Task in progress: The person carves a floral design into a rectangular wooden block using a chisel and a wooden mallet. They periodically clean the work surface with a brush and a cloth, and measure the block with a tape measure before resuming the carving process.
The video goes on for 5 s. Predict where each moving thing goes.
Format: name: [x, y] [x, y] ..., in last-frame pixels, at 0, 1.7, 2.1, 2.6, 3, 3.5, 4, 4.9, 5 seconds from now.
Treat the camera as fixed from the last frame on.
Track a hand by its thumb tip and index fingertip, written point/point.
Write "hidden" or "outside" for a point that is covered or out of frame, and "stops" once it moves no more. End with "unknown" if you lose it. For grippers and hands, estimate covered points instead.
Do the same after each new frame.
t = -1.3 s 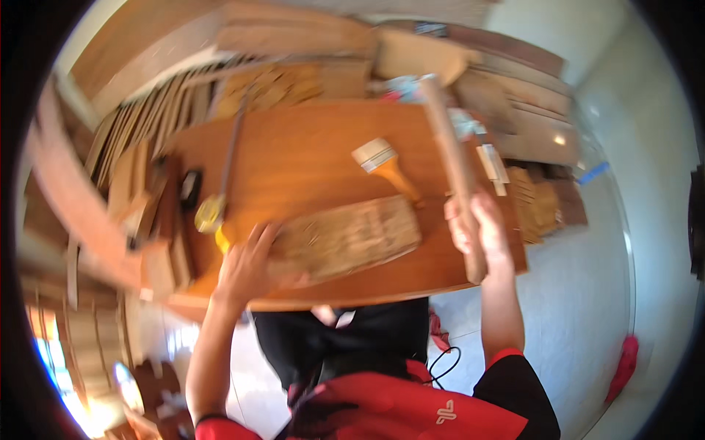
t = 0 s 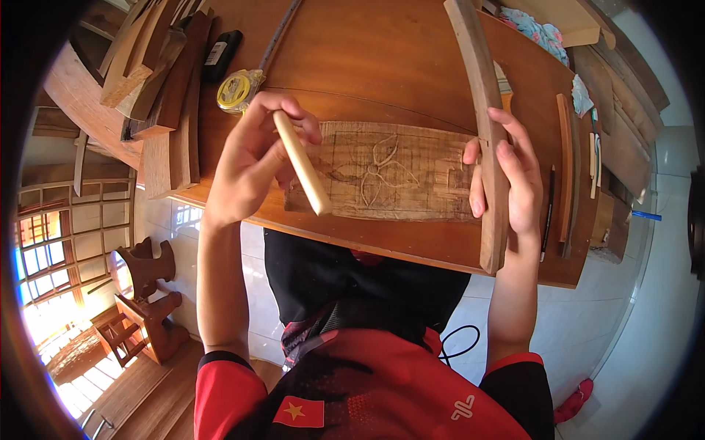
carved wooden block: [386, 172] [407, 175] [395, 182] stops
chisel with pale wooden handle: [300, 161] [318, 71] [320, 56] [324, 51] [330, 54] [337, 58] [342, 61] stops
long wooden mallet stick: [490, 126] [530, 116] [481, 146] [491, 113] [392, 115] [405, 119] [430, 113] [522, 71] [530, 71]
left hand: [294, 138]/[300, 110] [349, 90]/[341, 72] [351, 80]/[358, 70] [344, 75]/[347, 62] [340, 75]/[344, 70] [348, 75]/[349, 67] [350, 79]/[346, 57] [360, 87]/[350, 79] [361, 85]/[350, 77]
right hand: [506, 140]/[484, 108] [540, 129]/[519, 98] [499, 147]/[469, 133] [495, 122]/[478, 106] [403, 132]/[379, 113] [403, 132]/[382, 115] [436, 126]/[404, 107] [481, 27]/[470, 6] outside

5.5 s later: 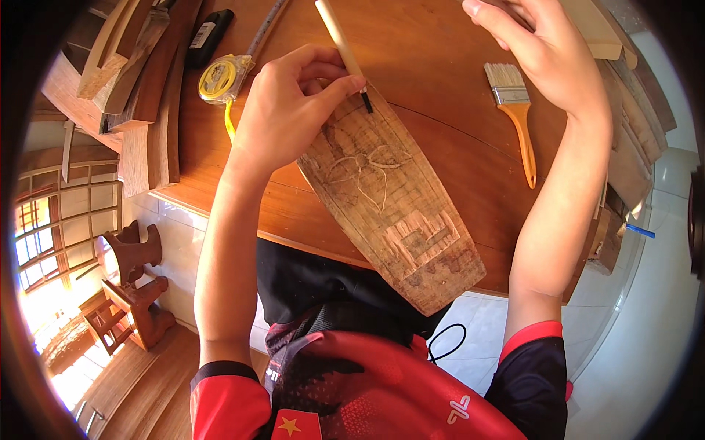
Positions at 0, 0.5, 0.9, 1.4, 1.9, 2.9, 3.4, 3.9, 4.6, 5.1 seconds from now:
chisel with pale wooden handle: [346, 55] [350, 57] [352, 58] [353, 59] [360, 59] [365, 59] [366, 61] stops
long wooden mallet stick: [509, 13] [463, 11] [470, 13] [478, 15] hidden hidden hidden hidden hidden hidden
left hand: [358, 83]/[345, 69] [360, 83]/[348, 69] [358, 84]/[346, 69] [361, 84]/[348, 65] [362, 84]/[349, 63] [367, 83]/[356, 59] [368, 80]/[355, 57] [368, 81]/[356, 58] [370, 84]/[358, 61] [370, 83]/[354, 66]
right hand: [464, 8]/outside [461, 23]/[463, 3] [466, 24]/[470, 3] [462, 18]/outside [450, 1]/outside outside outside outside outside outside

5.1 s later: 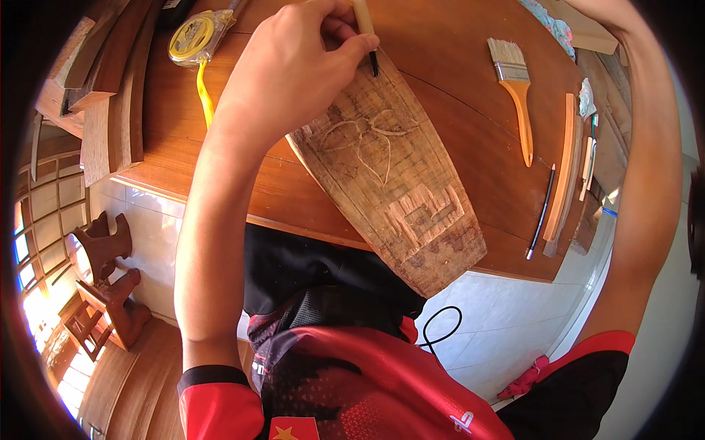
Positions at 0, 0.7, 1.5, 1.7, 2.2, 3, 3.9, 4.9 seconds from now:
chisel with pale wooden handle: [365, 23] [364, 23] [368, 27] [369, 26] [369, 29] [381, 29] [377, 32] [372, 37]
left hand: [372, 40]/[351, 23] [374, 42]/[347, 29] [376, 44]/[351, 26] [376, 44]/[351, 27] [378, 46]/[351, 31] [380, 46]/[356, 32] [378, 48]/[354, 30] [377, 52]/[352, 40]

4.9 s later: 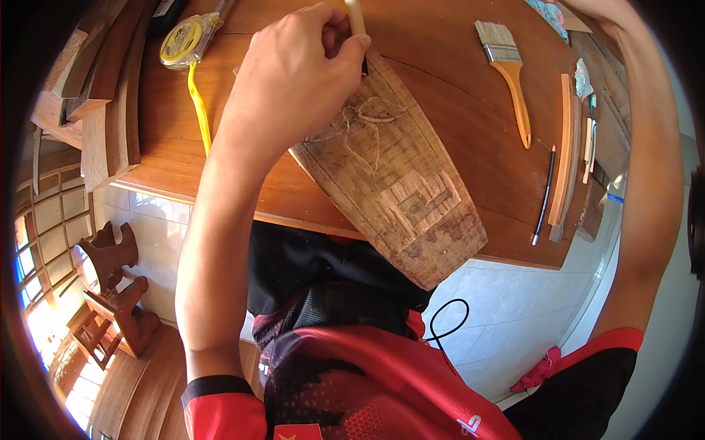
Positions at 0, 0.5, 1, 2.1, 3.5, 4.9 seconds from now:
left hand: [364, 37]/[339, 29] [365, 36]/[343, 30] [366, 36]/[340, 34] [373, 24]/[342, 39] [376, 26]/[350, 45] [382, 23]/[340, 37]
right hand: outside outside outside outside/[489, 11] outside outside

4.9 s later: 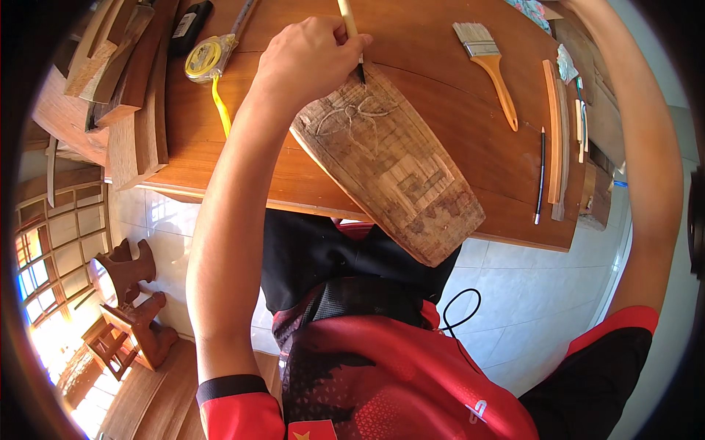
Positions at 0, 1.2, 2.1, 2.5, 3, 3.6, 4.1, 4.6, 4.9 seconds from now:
chisel with pale wooden handle: [351, 31] [358, 30] [357, 33] [365, 32] [367, 33] [373, 37] [382, 44] [320, 23] [343, 35]
long wooden mallet stick: hidden hidden hidden hidden [584, 77] [495, 28] [494, 23] [508, 88] [480, 98]
left hand: [369, 38]/[336, 53] [375, 39]/[338, 51] [368, 41]/[336, 50] [375, 42]/[344, 51] [380, 44]/[347, 52] [384, 46]/[351, 52] [383, 56]/[357, 56] [330, 20]/[314, 42] [355, 41]/[340, 57]
right hand: outside [480, 2]/outside outside [483, 9]/[484, 6] [486, 21]/[497, 25] [491, 39]/[499, 40] [487, 43]/[481, 29] [485, 99]/[484, 89] [467, 117]/[470, 110]

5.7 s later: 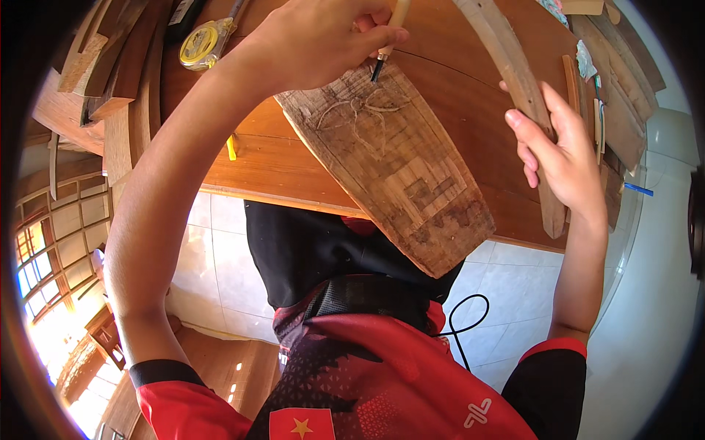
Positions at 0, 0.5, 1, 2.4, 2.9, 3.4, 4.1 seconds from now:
chisel with pale wooden handle: [393, 30] [390, 29] [390, 33] [399, 38] [401, 38] [404, 38] [409, 36]
long wooden mallet stick: [527, 97] [537, 37] [553, 21] [542, 41] [531, 51] [536, 74] [548, 74]
left hand: [406, 30]/[375, 36] [401, 31]/[369, 38] [409, 33]/[374, 37] [410, 38]/[380, 40] [412, 38]/[383, 41] [411, 41]/[382, 41] [418, 43]/[387, 48]
right hand: [509, 112]/[505, 97] [515, 38]/[516, 44] [512, 20]/[513, 27] [515, 51]/[507, 37] [509, 45]/[503, 36] [523, 81]/[522, 85] [523, 83]/[520, 84]

